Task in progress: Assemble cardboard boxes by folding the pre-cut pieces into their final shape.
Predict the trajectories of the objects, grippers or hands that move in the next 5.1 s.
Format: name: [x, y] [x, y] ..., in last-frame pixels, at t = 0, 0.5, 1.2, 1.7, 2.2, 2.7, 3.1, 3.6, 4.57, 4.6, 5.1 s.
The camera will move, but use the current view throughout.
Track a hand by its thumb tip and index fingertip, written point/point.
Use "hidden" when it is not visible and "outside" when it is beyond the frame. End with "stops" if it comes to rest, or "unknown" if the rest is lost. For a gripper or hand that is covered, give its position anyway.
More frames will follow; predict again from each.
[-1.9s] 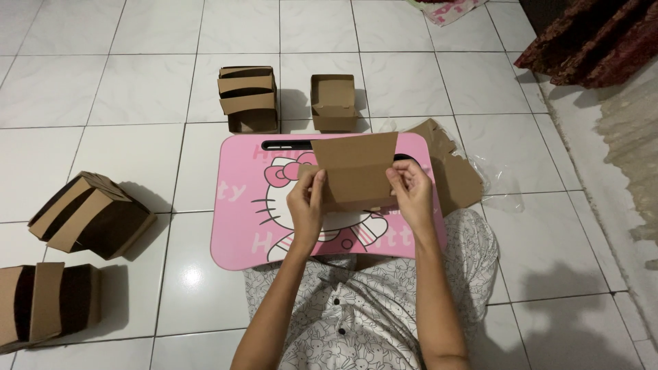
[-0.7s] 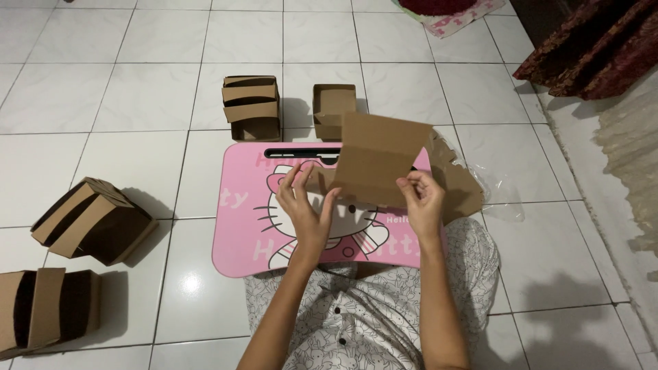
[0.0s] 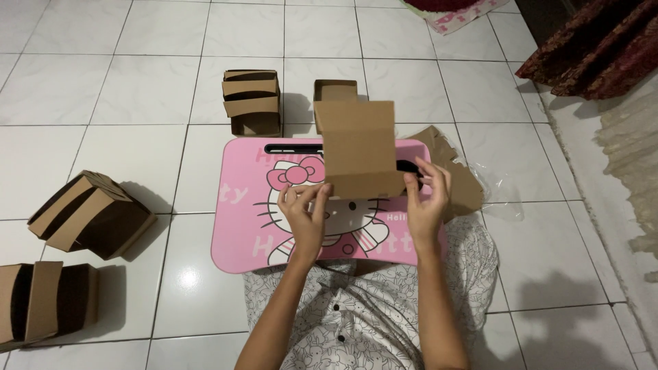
brown pre-cut cardboard box blank: [359, 152] [361, 152] [366, 151] [385, 165] [386, 156] [357, 175] [356, 182] [354, 187] [360, 174] [360, 172] [377, 160]
left hand: [327, 188]/[328, 188] [329, 186]/[330, 184] [335, 186]/[330, 188] [326, 186]/[303, 168] [347, 192]/[337, 173] [318, 185]/[322, 182] [327, 187]/[332, 187] [320, 181]/[325, 180] [337, 193]/[331, 194] [336, 192]/[331, 194] [318, 185]/[301, 170]
right hand: [408, 173]/[418, 160] [388, 185]/[394, 181] [395, 189]/[396, 189] [413, 174]/[411, 177] [415, 173]/[417, 174] [413, 178]/[418, 163] [386, 183]/[388, 170] [394, 184]/[386, 187] [395, 183]/[400, 180] [394, 183]/[400, 178] [408, 177]/[411, 178]

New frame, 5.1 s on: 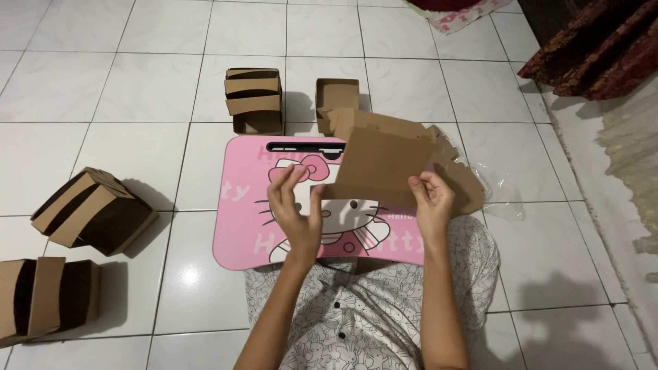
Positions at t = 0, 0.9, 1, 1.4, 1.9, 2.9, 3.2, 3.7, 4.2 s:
brown pre-cut cardboard box blank: [378, 159] [368, 160] [354, 160] [347, 158] [358, 164] [350, 167] [351, 167] [351, 167] [344, 175]
left hand: [320, 184]/[303, 169] [332, 193]/[333, 188] [328, 192]/[329, 186] [325, 192]/[327, 187] [329, 196]/[331, 190] [342, 215]/[336, 193] [336, 197]/[337, 187] [346, 191]/[347, 190] [349, 192]/[352, 187]
right hand: [410, 176]/[412, 178] [401, 178]/[406, 172] [406, 176]/[412, 162] [396, 189]/[403, 176] [390, 192]/[391, 189] [415, 182]/[404, 178] [399, 193]/[395, 187] [357, 200]/[374, 188] [366, 199]/[362, 192]

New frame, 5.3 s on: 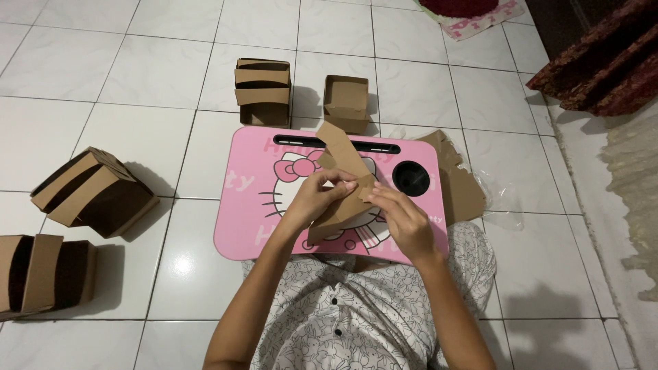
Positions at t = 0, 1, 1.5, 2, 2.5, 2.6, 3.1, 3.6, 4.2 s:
brown pre-cut cardboard box blank: [350, 175] [343, 165] [357, 163] [356, 167] [346, 153] [345, 154] [340, 155] [338, 155] [336, 151]
left hand: [356, 185]/[357, 179] [352, 187]/[353, 179] [356, 176]/[350, 160] [358, 179]/[346, 162] [360, 184]/[348, 171] [358, 186]/[346, 174] stops
right hand: [379, 202]/[369, 197] [370, 200]/[362, 191] [367, 209]/[357, 190] [371, 219]/[372, 197] [373, 193]/[381, 194] stops

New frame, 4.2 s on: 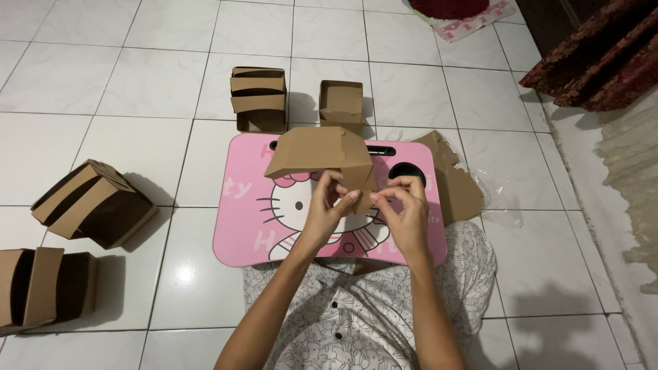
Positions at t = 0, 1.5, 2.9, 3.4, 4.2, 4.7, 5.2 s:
brown pre-cut cardboard box blank: [331, 156] [352, 179] [333, 187] [333, 184] [328, 192] stops
left hand: [357, 192]/[345, 181] [363, 196]/[360, 183] [362, 215]/[358, 213] [353, 212]/[352, 201] [361, 199]/[358, 195] [365, 200]/[362, 199] [366, 199]/[362, 196]
right hand: [372, 195]/[379, 197] [357, 221]/[367, 179] [400, 160]/[394, 152] [373, 188]/[379, 185] [378, 203]/[374, 197] [385, 207]/[371, 199] [391, 202]/[375, 199]

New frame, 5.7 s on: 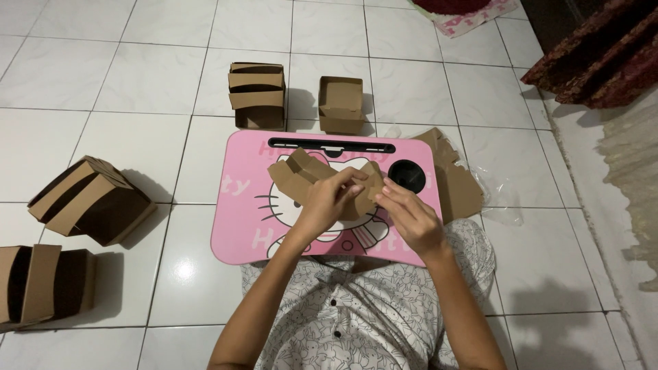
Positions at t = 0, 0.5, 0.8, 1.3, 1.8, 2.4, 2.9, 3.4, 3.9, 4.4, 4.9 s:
brown pre-cut cardboard box blank: [327, 183] [326, 184] [324, 183] [323, 183] [330, 178] [341, 176] [345, 182] [345, 173] [341, 168] stops
left hand: [362, 187]/[368, 177] [362, 189]/[364, 177] [359, 190]/[362, 178] [357, 188]/[356, 177] [362, 191]/[350, 184] [339, 167]/[333, 160] [348, 171]/[344, 162] [355, 177]/[349, 165] [356, 182]/[344, 168] [356, 190]/[347, 165] [356, 188]/[353, 177]
right hand: [385, 200]/[375, 197] [375, 195]/[369, 192] [372, 194]/[370, 182] [366, 184]/[367, 171] [363, 172]/[361, 166] [358, 205]/[357, 177] [367, 211]/[363, 198] [368, 204]/[369, 196] [372, 187]/[378, 190] [369, 187]/[375, 187] [375, 186]/[378, 186]

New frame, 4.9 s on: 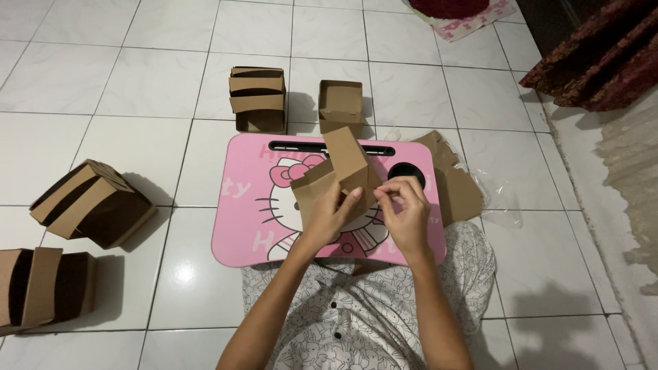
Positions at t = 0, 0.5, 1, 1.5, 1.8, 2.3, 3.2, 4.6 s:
brown pre-cut cardboard box blank: [340, 176] [337, 187] [359, 182] [363, 180] [360, 172] [356, 184] [367, 176] [359, 177]
left hand: [359, 192]/[355, 181] [361, 200]/[357, 188] [349, 180]/[340, 163] [348, 192]/[332, 174] [348, 199]/[350, 197] [355, 246]/[347, 217] [355, 212]/[369, 202] [370, 230]/[365, 211]
right hand: [378, 190]/[380, 189] [366, 221]/[355, 174] [374, 212]/[391, 167] [379, 218]/[404, 175] [367, 219]/[381, 177] [380, 215]/[366, 212] [377, 218]/[376, 223] [371, 218]/[370, 223]

